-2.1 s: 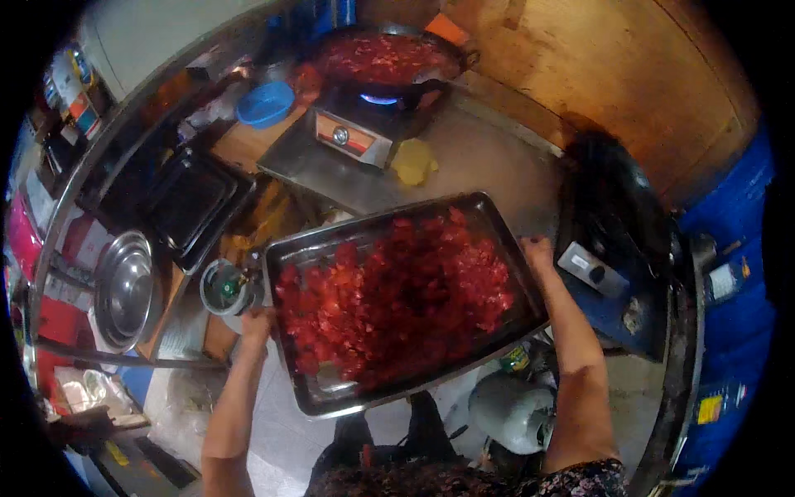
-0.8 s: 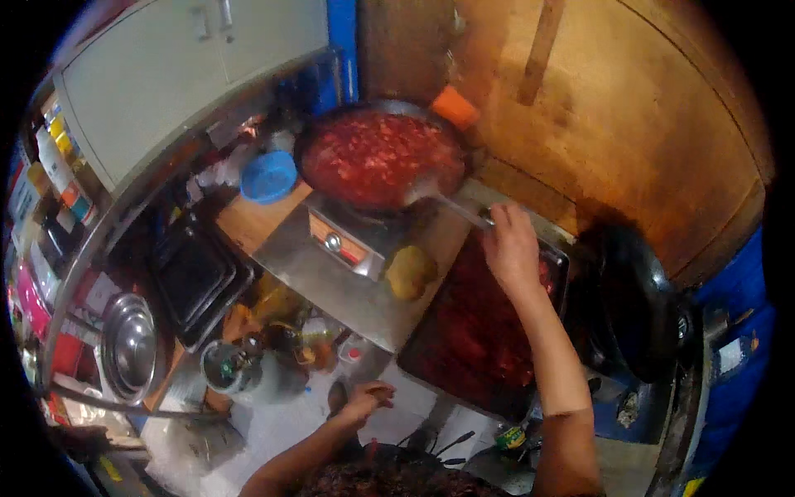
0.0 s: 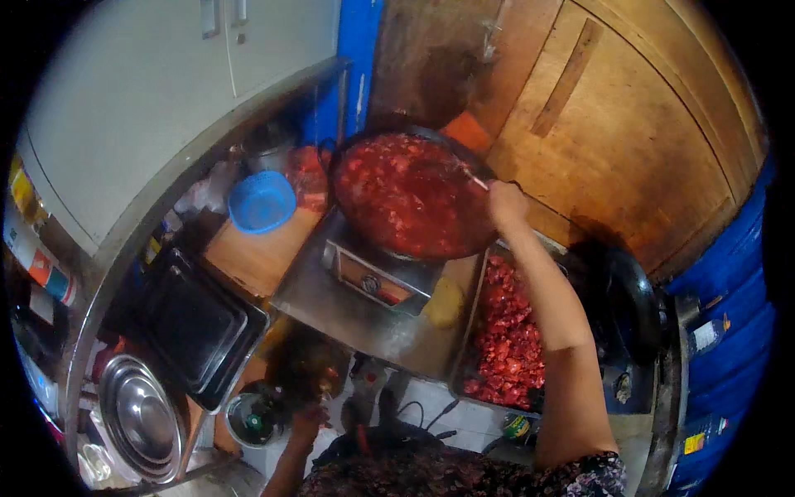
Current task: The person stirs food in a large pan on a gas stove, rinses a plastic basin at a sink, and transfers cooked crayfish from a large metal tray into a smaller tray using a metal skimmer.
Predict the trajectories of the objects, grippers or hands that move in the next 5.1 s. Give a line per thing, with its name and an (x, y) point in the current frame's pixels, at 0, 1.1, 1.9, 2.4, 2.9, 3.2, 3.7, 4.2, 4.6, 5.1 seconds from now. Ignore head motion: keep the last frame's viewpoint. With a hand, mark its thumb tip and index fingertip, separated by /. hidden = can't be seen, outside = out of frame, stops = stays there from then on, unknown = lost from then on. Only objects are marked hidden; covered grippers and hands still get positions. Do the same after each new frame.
metal skimmer: (462, 171) (456, 183) (583, 275) (562, 299) (471, 231) (462, 243) (472, 247) stops
small metal tray: (190, 323) (190, 323) (190, 323) (190, 323) (190, 323) (190, 323) (194, 320) (180, 311) (217, 333) outside
left hand: (324, 415)/(325, 411) (307, 405)/(308, 404) (318, 411)/(321, 405) (346, 423)/(346, 422) (337, 465)/(342, 465) (270, 419)/(273, 413) (208, 349)/(210, 344) (183, 340)/(185, 339) (225, 404)/(223, 406) outside
right hand: (495, 198)/(495, 194) (486, 204)/(485, 206) (594, 327)/(587, 326) (574, 352)/(566, 352) (516, 259)/(514, 252) (491, 272)/(491, 256) (524, 409)/(524, 400) (522, 421)/(520, 420) (550, 401)/(560, 394) (508, 385)/(519, 371)

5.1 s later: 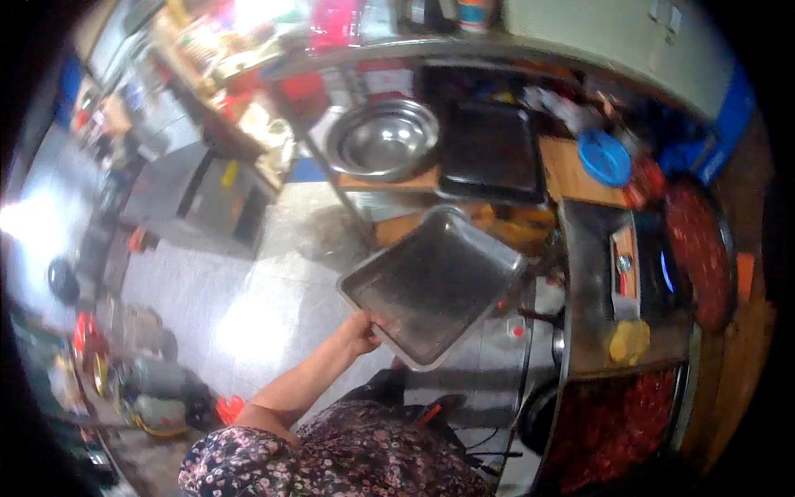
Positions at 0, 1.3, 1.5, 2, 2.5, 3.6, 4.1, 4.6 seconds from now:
large metal tray of crayfish: (615, 429) (615, 429) (615, 429) (615, 429) (615, 429) (615, 429) (604, 419) (548, 397)
small metal tray: (432, 286) (167, 205) (168, 199) (175, 177) hidden hidden hidden hidden
left hand: (382, 322)/(379, 314) (176, 240)/(174, 243) (177, 231)/(176, 233) (180, 205)/(181, 206) (251, 241)/(253, 244) (523, 429)/(523, 430) (536, 402)/(539, 394) (467, 332)/(464, 332)
right hand: (553, 442)/(568, 447) (331, 263)/(340, 266) (316, 248)/(323, 252) (277, 324)/(278, 330) (259, 411)/(259, 413) (322, 469)/(326, 473) outside (615, 437)/(614, 438)

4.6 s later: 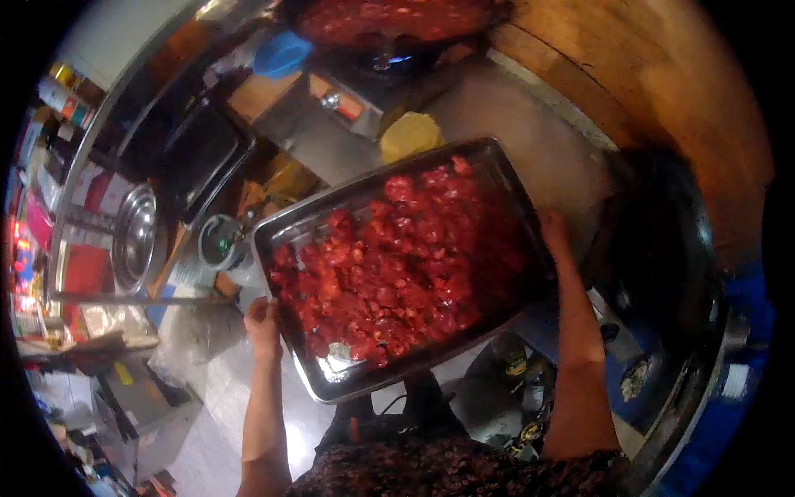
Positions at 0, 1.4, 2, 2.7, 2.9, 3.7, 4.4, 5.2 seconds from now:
large metal tray of crayfish: (400, 267) (278, 339) (335, 318) (327, 319) (323, 325) (345, 304) (308, 293) (281, 421)
metal skimmer: hidden hidden hidden (394, 13) outside (476, 155) (345, 90) (168, 351)
left hand: (272, 302)/(273, 303) (195, 371)/(199, 374) (237, 349)/(240, 353) (254, 351)/(256, 355) (254, 353)/(255, 355) (261, 349)/(263, 350) (260, 390)/(263, 387) (434, 491)/(438, 485)
right hand: (540, 213)/(542, 213) (444, 224)/(452, 235) (487, 226)/(492, 232) (380, 31)/(391, 30) outside (483, 204)/(486, 201) (396, 121)/(392, 117) (191, 299)/(192, 286)

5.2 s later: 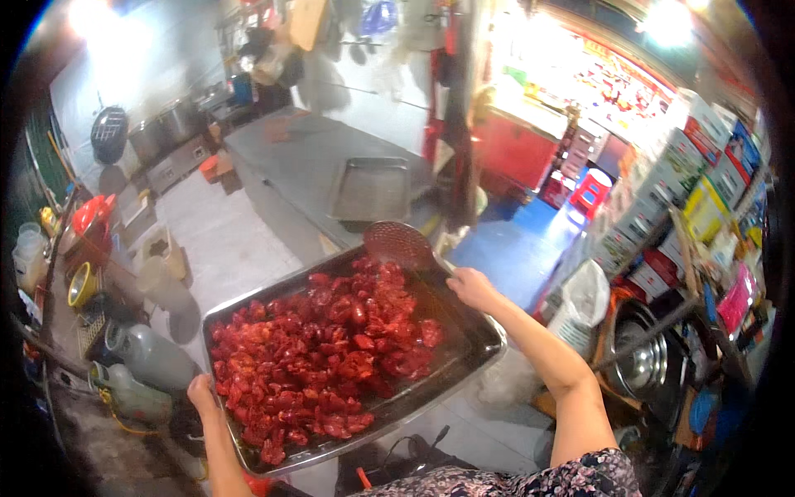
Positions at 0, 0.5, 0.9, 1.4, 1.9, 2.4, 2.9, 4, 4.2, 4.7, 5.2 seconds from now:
large metal tray of crayfish: (345, 354) (323, 357) (320, 350) (344, 305) (355, 312) (350, 313) (349, 310) (354, 292) stops
metal skimmer: (412, 251) (363, 250) (361, 245) (395, 217) (416, 221) (417, 226) (406, 222) (421, 278) (422, 281) (477, 276) (520, 278)
left hand: (208, 390)/(212, 397) (202, 399)/(208, 404) (212, 381)/(215, 385) (250, 324)/(252, 324) (253, 317)/(252, 318) (250, 317)/(250, 316) (253, 301)/(242, 292) (383, 273)/(382, 254) (372, 289)/(369, 274) (376, 290)/(378, 273) (374, 312)/(376, 299)
right hand: (448, 298)/(457, 298) (400, 267)/(406, 265) (391, 261)/(396, 261) (418, 238)/(422, 240) (447, 241)/(450, 242) (444, 243)/(448, 245) (433, 243)/(437, 249) (445, 301)/(441, 311) (444, 306)/(438, 316) (494, 309)/(485, 317) (523, 310)/(526, 311)

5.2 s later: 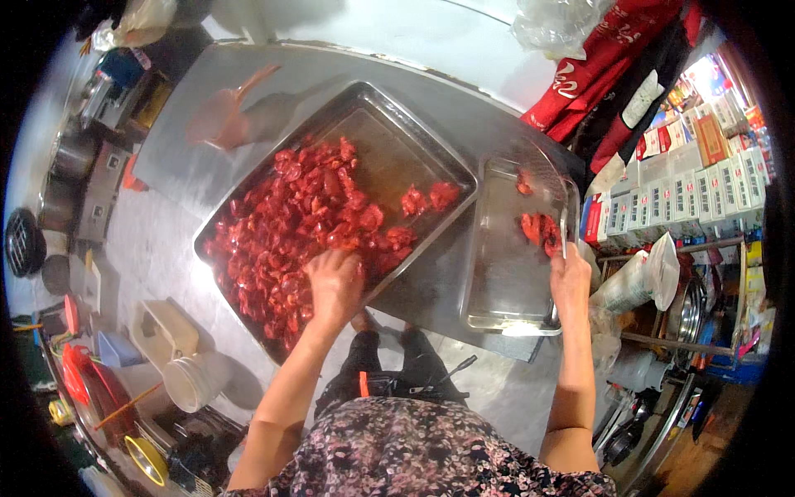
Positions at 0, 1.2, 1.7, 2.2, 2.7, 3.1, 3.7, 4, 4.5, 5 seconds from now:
metal skimmer: (555, 205) (411, 227) (424, 230) (553, 218) (349, 139) (379, 164) (420, 143) (447, 154) (462, 172) (424, 192)
left hand: (357, 274)/(356, 258) (388, 258)/(383, 233) (362, 252)/(359, 225) (367, 270)/(369, 245) (285, 196)/(275, 179) (263, 217)/(255, 205) (386, 243)/(373, 194) (398, 245)/(387, 191) (383, 232)/(373, 171) (382, 208)/(379, 157)
right hand: (556, 255)/(560, 257) (449, 266)/(445, 279) (460, 278)/(450, 288) (564, 278)/(565, 276) (395, 172)/(398, 168) (441, 190)/(425, 162) (469, 184)/(467, 177) (499, 200)/(502, 196) (490, 223)/(494, 231) (449, 236)/(443, 242)

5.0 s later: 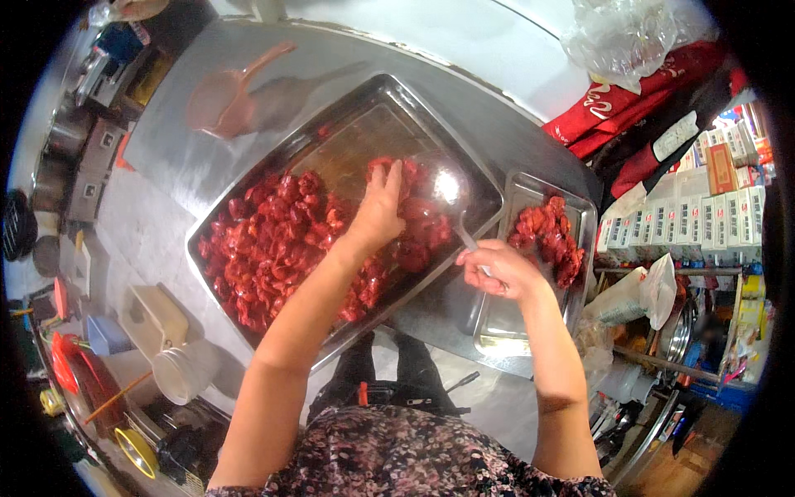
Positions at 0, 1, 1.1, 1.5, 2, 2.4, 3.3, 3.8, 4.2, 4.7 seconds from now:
metal skimmer: (447, 207) (574, 273) (571, 246) (475, 163) (411, 164) (515, 239) (587, 248) (364, 260) (340, 235) (397, 115)
left hand: (397, 218)/(399, 163) (460, 267)/(480, 237) (432, 265)/(447, 241) (401, 217)/(411, 200) (374, 184)/(366, 160) (447, 216)/(464, 180) (497, 279)/(508, 261) (262, 341)/(251, 326) (237, 318)/(224, 311) (226, 295)/(206, 276)
right hand: (470, 258)/(463, 263) (573, 338)/(571, 328) (566, 321)/(565, 309) (496, 236)/(492, 236) (446, 210)/(446, 221) (537, 303)/(523, 302) (567, 328)/(567, 312) (429, 313)/(417, 282) (403, 284)/(385, 258) (443, 174)/(436, 148)

